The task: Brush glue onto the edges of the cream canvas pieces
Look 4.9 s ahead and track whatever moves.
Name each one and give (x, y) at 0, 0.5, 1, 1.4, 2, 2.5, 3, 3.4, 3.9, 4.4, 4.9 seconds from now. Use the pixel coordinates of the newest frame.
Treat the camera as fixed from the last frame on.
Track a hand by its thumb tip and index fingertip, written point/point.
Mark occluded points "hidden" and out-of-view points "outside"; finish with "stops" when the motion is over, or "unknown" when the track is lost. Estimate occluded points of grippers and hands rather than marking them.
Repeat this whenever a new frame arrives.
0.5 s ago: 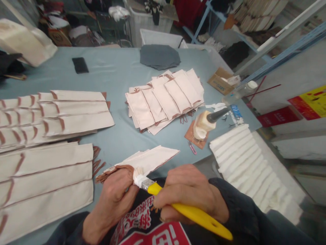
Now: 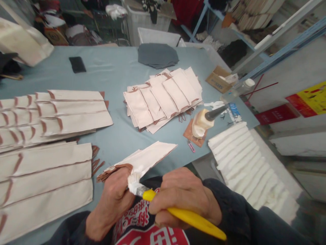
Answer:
yellow-handled glue brush: (171, 208) (174, 172) (174, 157) (175, 143) (174, 135) (171, 141) (164, 158) (181, 165) (151, 182) (164, 136) (155, 149)
bunch of cream canvas pieces with brown trim: (139, 161) (140, 156) (139, 154) (136, 153) (138, 157) (153, 162) (149, 164) (153, 156) (147, 150) (142, 152) (146, 160)
left hand: (133, 175)/(133, 194) (132, 172)/(132, 189) (133, 170)/(136, 183) (133, 168)/(135, 181) (137, 164)/(138, 173) (142, 161)/(146, 167) (143, 163)/(143, 167) (144, 157)/(146, 154) (147, 160)/(144, 163) (142, 163)/(139, 176) (131, 152)/(135, 156)
right hand: (157, 220)/(153, 211) (167, 168)/(161, 177) (167, 151)/(162, 163) (172, 136)/(167, 148) (174, 126)/(169, 139) (170, 138)/(162, 143) (164, 153)/(156, 157) (172, 163)/(167, 164) (138, 184)/(136, 183) (163, 135)/(158, 135) (152, 153)/(146, 151)

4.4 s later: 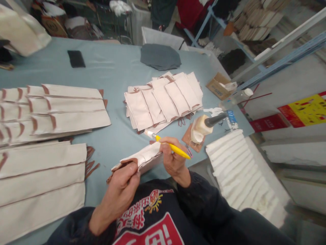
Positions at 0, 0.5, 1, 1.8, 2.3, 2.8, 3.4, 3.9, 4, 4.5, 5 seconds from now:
yellow-handled glue brush: (167, 144) (158, 158) (172, 150) (170, 146) (180, 159) (168, 159) (176, 180) (167, 188) (168, 187) (170, 176) (165, 181)
bunch of cream canvas pieces with brown trim: (143, 159) (146, 168) (135, 155) (149, 174) (156, 179) (150, 179) (130, 154) (131, 155) (132, 153) (132, 154) (132, 155)
left hand: (142, 171)/(139, 185) (131, 158)/(134, 162) (137, 162)/(128, 174) (137, 179)/(131, 177) (142, 180)/(137, 177) (142, 180)/(138, 176) (133, 171)/(131, 190) (131, 171)/(133, 185) (131, 171)/(132, 187) (131, 170)/(134, 183) (131, 172)/(134, 184)
right hand: (166, 143)/(160, 142) (155, 163)/(148, 159) (183, 145)/(169, 150) (165, 145)/(155, 150) (169, 158)/(160, 162) (160, 167)/(153, 167) (165, 187)/(157, 186) (158, 191)/(152, 192) (160, 191)/(153, 192) (162, 175)/(156, 181) (161, 174)/(155, 182)

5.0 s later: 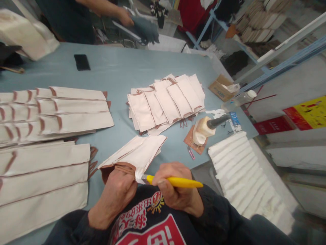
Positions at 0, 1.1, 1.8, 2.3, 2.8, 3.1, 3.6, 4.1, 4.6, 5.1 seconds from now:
yellow-handled glue brush: (167, 181) (161, 146) (171, 158) (181, 170) (163, 179) (183, 205) (175, 220) (194, 216) (219, 232) outside
bunch of cream canvas pieces with brown trim: (133, 156) (152, 178) (149, 165) (135, 181) (139, 195) (142, 206) (145, 224) (151, 221) (146, 203) (139, 177)
left hand: (132, 172)/(135, 184) (138, 199)/(124, 213) (132, 176)/(132, 169) (131, 178)/(138, 171) unknown
right hand: (163, 174)/(156, 182) (149, 156)/(148, 152) (155, 166)/(156, 163) (189, 177)/(165, 156) (153, 181)/(149, 179) (176, 205)/(160, 196) (160, 238)/(153, 217) (185, 231)/(168, 207) (211, 239)/(184, 218) outside

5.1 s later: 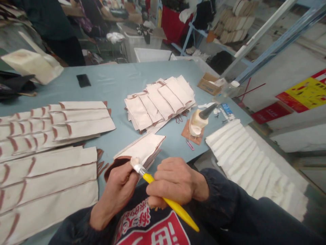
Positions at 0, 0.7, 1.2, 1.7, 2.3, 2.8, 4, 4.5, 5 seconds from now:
yellow-handled glue brush: (162, 192) (156, 141) (157, 139) (164, 133) (169, 153) (163, 133) (162, 130) (165, 119) (153, 129)
bunch of cream canvas pieces with brown trim: (139, 154) (136, 147) (143, 157) (146, 158) (139, 147) (144, 157) (145, 150) (148, 153) (147, 156)
left hand: (135, 169)/(136, 181) (133, 164)/(142, 165) (135, 167)/(143, 159) (135, 168)/(139, 151) (137, 161)/(137, 148) (138, 161)/(139, 147) (136, 149)/(140, 149) (137, 148)/(143, 144) (135, 151)/(142, 143)
right hand: (144, 201)/(152, 193) (162, 127)/(158, 142) (159, 128)/(155, 142) (168, 123)/(162, 135) (161, 147)/(155, 157) (168, 122)/(163, 135) (169, 119)/(164, 129) (157, 116)/(155, 125) (147, 121)/(147, 131)

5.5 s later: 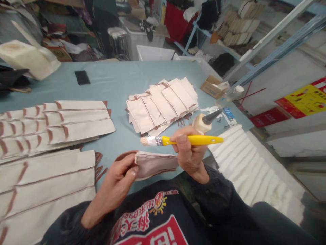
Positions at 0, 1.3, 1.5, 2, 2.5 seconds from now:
yellow-handled glue brush: (181, 141) (181, 194) (173, 192) (172, 191) (170, 180)
bunch of cream canvas pieces with brown trim: (152, 164) (146, 154) (147, 154) (145, 153) (150, 152)
left hand: (138, 166)/(147, 167) (135, 173)/(139, 182) (135, 173)/(139, 184) (136, 174)/(140, 185) (139, 173)/(141, 185)
right hand: (178, 136)/(170, 142) (150, 203)/(155, 195) (156, 204)/(157, 197) (155, 203)/(154, 199) (176, 168)/(166, 180)

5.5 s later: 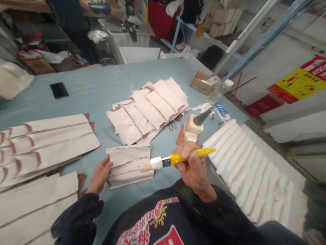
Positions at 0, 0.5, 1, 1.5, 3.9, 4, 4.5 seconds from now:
yellow-handled glue brush: (176, 159) (169, 160) (134, 171) (115, 217) (116, 240) (123, 240) (131, 240)
left hand: (113, 162)/(114, 158) (111, 161)/(110, 157) (126, 166)/(137, 160) (116, 208)/(131, 193) outside/(127, 225) outside/(132, 225) outside/(141, 225)
right hand: (194, 152)/(181, 159) (181, 159)/(171, 163) (143, 193)/(136, 175) (150, 178)/(147, 180) (175, 216)/(189, 233) (167, 225)/(166, 232) (173, 236)/outside

